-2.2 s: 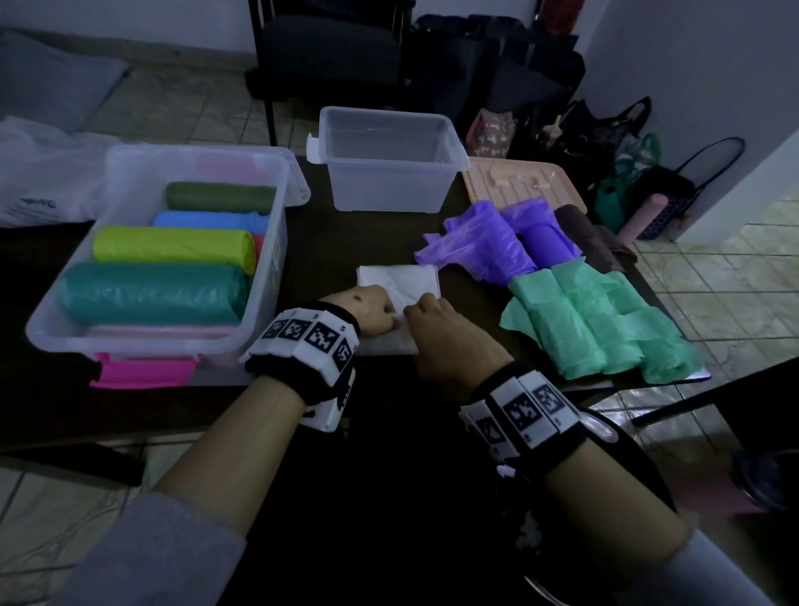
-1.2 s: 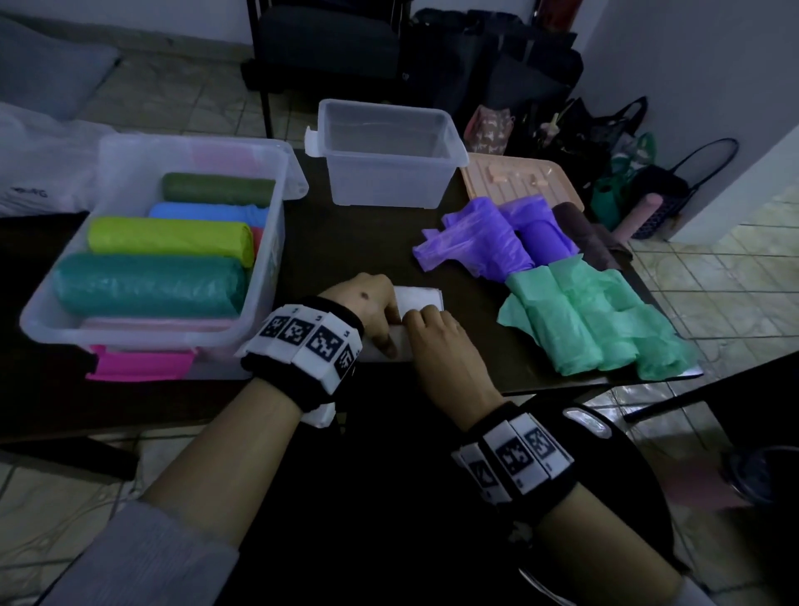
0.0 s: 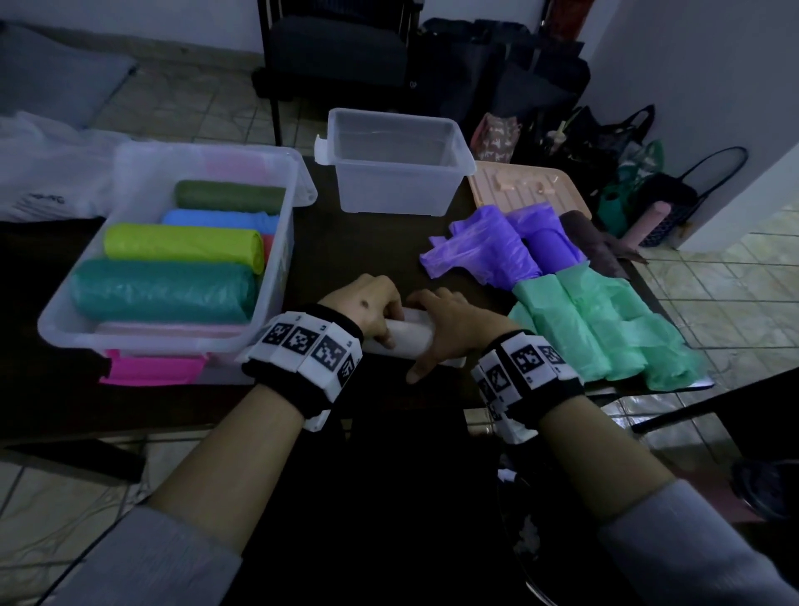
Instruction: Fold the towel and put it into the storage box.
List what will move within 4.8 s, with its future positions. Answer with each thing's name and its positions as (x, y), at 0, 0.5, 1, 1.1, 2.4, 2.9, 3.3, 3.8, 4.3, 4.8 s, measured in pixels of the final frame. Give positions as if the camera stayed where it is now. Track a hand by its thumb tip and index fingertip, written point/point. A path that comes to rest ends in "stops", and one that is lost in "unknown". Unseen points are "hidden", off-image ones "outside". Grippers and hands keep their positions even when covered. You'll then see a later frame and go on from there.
white bag roll: (409, 337) (409, 339) (342, 210) (293, 171) (167, 216) (169, 216) (207, 211) stops
mint green bag roll: (562, 326) (562, 326) (562, 326) (562, 326) (562, 326) (562, 326) (562, 326) (562, 326) (541, 320) (500, 337)
left hand: (396, 344)/(401, 321) (394, 341)/(402, 320) (268, 137)/(273, 157) (173, 123)/(181, 139) (163, 200)/(124, 218) (165, 199)/(114, 214) (229, 134)/(200, 145) (443, 300)/(415, 278) (423, 337)/(405, 304) (418, 337)/(405, 304)
right hand: (410, 378)/(404, 304) (396, 363)/(404, 326) (334, 239)/(353, 204) (286, 204)/(308, 160) (153, 232)/(178, 189) (155, 232)/(180, 191) (234, 186)/(241, 164) (488, 270)/(497, 252) (540, 313)/(573, 303) (483, 324)/(515, 295)

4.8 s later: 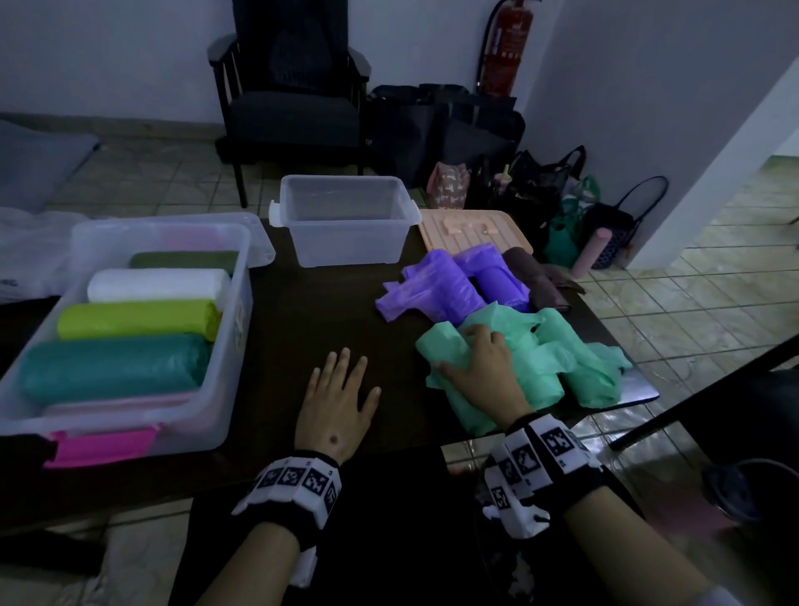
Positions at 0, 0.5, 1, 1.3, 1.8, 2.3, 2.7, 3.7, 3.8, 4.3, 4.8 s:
mint green bag roll: (458, 372) (461, 365) (405, 236) (371, 314) (367, 346) (369, 346) (368, 359) (373, 370) (370, 365) (356, 375) (357, 386)
left hand: (377, 382)/(363, 350) (377, 382)/(363, 350) (376, 381)/(364, 351) (327, 370)/(317, 342) (332, 372)/(339, 323) (337, 351)/(348, 346) (333, 297)/(328, 281) (372, 319)/(366, 321) (355, 290)/(356, 290) (325, 219)/(322, 228) (362, 351)/(338, 319)
right hand: (437, 362)/(464, 332) (444, 375)/(473, 353) (388, 264)/(410, 215) (378, 348)/(378, 297) (373, 384)/(378, 335) (384, 376)/(377, 335) (385, 404)/(381, 344) (369, 424)/(352, 375) (371, 417)/(350, 373) (362, 442)/(343, 390) (360, 442)/(342, 392)

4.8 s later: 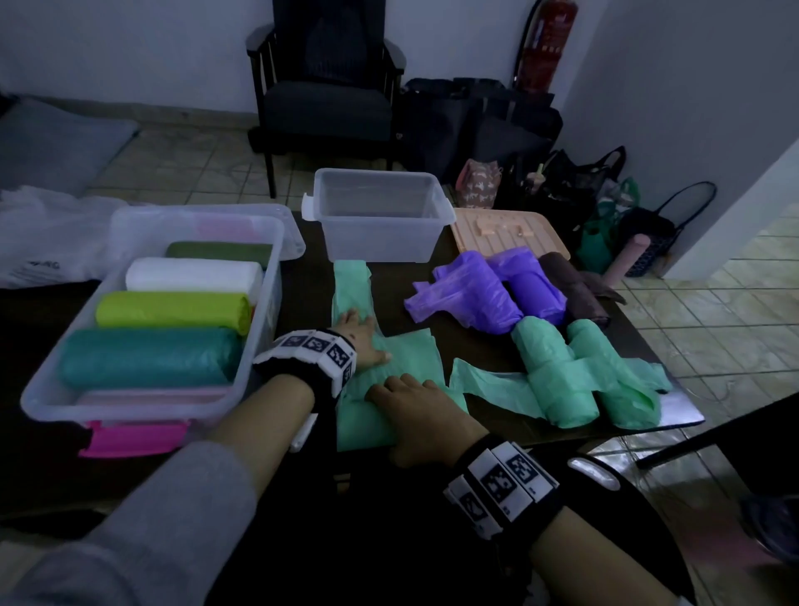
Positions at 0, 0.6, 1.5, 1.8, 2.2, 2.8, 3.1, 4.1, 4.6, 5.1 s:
mint green bag roll: (381, 387) (375, 393) (378, 394) (376, 391) (382, 377) (373, 375) (374, 378) (365, 371) (373, 363) (377, 378)
left hand: (389, 353)/(366, 317) (388, 355)/(367, 314) (367, 343)/(368, 339) (369, 365)/(366, 368) (369, 417)/(360, 365) (355, 389)/(354, 368) (368, 408)/(357, 375) (364, 374)/(364, 350) (361, 350)/(371, 336) (363, 392)/(370, 362)
right hand: (385, 448)/(368, 394) (377, 453)/(354, 394) (386, 422)/(373, 383) (381, 401)/(370, 377) (375, 371)/(373, 366) (372, 386)/(369, 358) (373, 401)/(366, 354) (374, 384)/(367, 357) (373, 386)/(372, 335) (376, 398)/(377, 363)

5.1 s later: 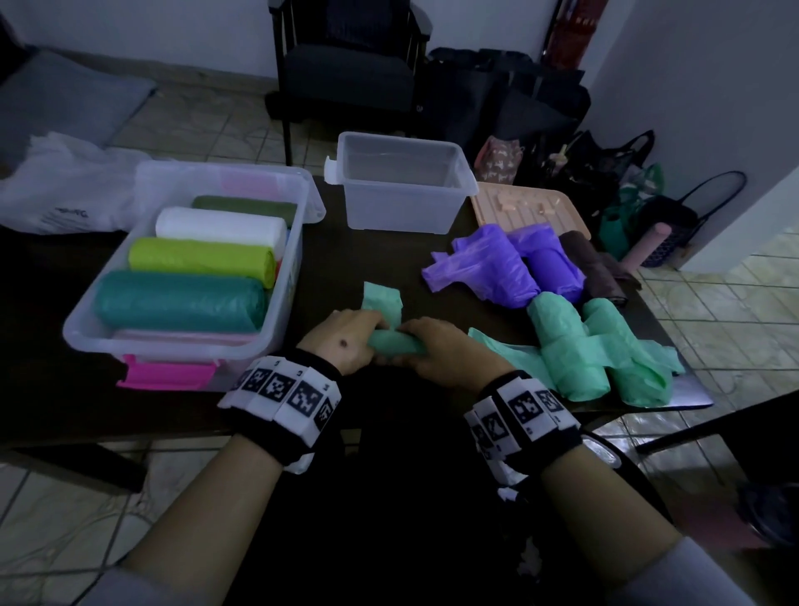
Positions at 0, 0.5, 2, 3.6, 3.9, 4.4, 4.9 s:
mint green bag roll: (395, 341) (396, 337) (300, 146) (218, 207) (217, 208) (167, 206) (167, 206)
left hand: (380, 353)/(388, 325) (374, 338)/(383, 307) (150, 122)/(149, 122) (185, 189)/(160, 192) (187, 189)/(161, 191) (172, 249)/(139, 257) (171, 243)/(139, 243)
right hand: (393, 359)/(395, 327) (397, 330)/(396, 316) (265, 136)/(278, 109) (217, 224)/(225, 186) (219, 229)/(227, 188) (183, 259)/(198, 217) (194, 257)/(201, 214)

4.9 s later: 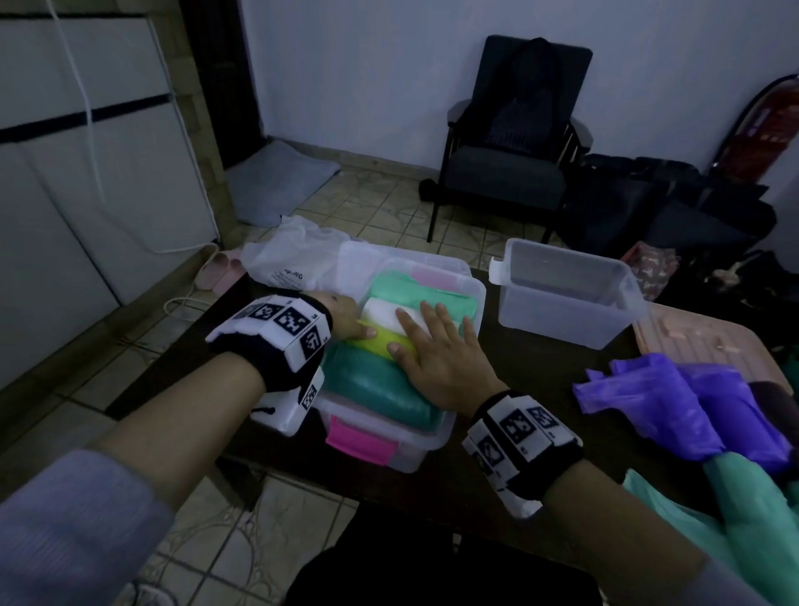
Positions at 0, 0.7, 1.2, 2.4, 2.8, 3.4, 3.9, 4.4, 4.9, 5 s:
large clear storage box with pink latches: (397, 362) (391, 363) (348, 353) stops
small clear plastic box: (568, 294) (568, 294) (568, 294) (568, 293) (571, 299) (538, 336) (514, 331) stops
purple bag roll: (658, 402) (658, 402) (658, 402) (658, 402) (658, 402) (658, 402) (658, 402) (656, 396) (635, 401) (641, 393)
left hand: (376, 325)/(347, 316) (331, 333)/(317, 354) (286, 328)/(277, 350) (525, 423)/(493, 372) (526, 424)/(489, 374) (517, 438)/(463, 381) (551, 461)/(500, 403) (603, 495)/(564, 429) stops
right hand: (394, 342)/(402, 304) (455, 325)/(452, 324) (419, 322)/(420, 321) (620, 304)/(626, 318) (618, 327)/(622, 333) (607, 369)/(604, 376) (603, 363)/(600, 376) (691, 408)/(698, 410) (638, 411)/(665, 409) (645, 407)/(677, 398)

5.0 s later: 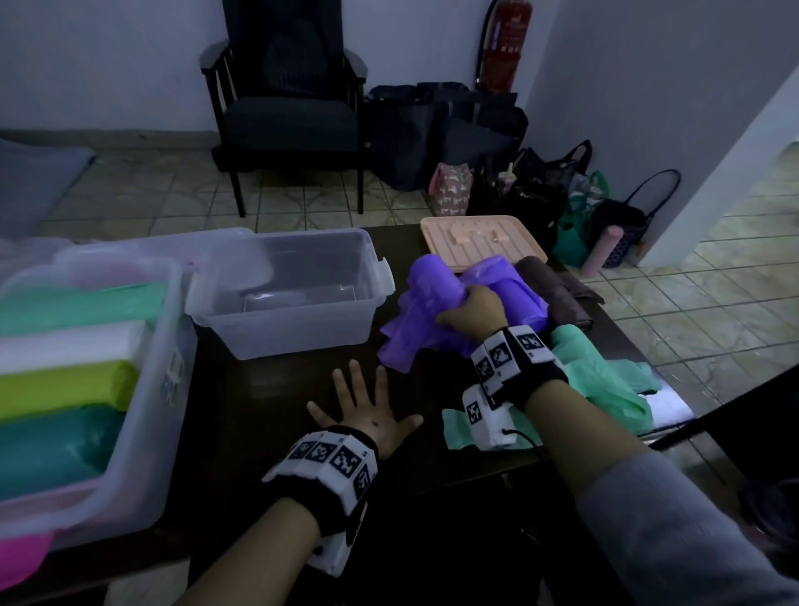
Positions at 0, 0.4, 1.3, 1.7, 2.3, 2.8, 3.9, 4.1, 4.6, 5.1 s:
purple bag roll: (431, 306) (443, 304) (448, 372) (454, 369) (447, 378) (431, 394) (429, 401) (429, 403) (432, 394) (424, 380)
left hand: (419, 418)/(379, 368) (391, 306)/(422, 362) (434, 330)/(417, 338) (440, 282)/(431, 295) (454, 318)/(456, 317) (440, 370)/(424, 327) (437, 363)/(415, 322) (435, 358)/(419, 318) (415, 371)/(424, 364) (408, 405)/(410, 368)
right hand: (437, 318)/(462, 298) (465, 343)/(463, 294) (457, 420)/(458, 333) (438, 447)/(447, 381) (428, 427)/(429, 374) (430, 441)/(420, 392) (427, 463)/(418, 407) (424, 449)/(412, 401) (426, 410)/(425, 390) (424, 387)/(438, 378)

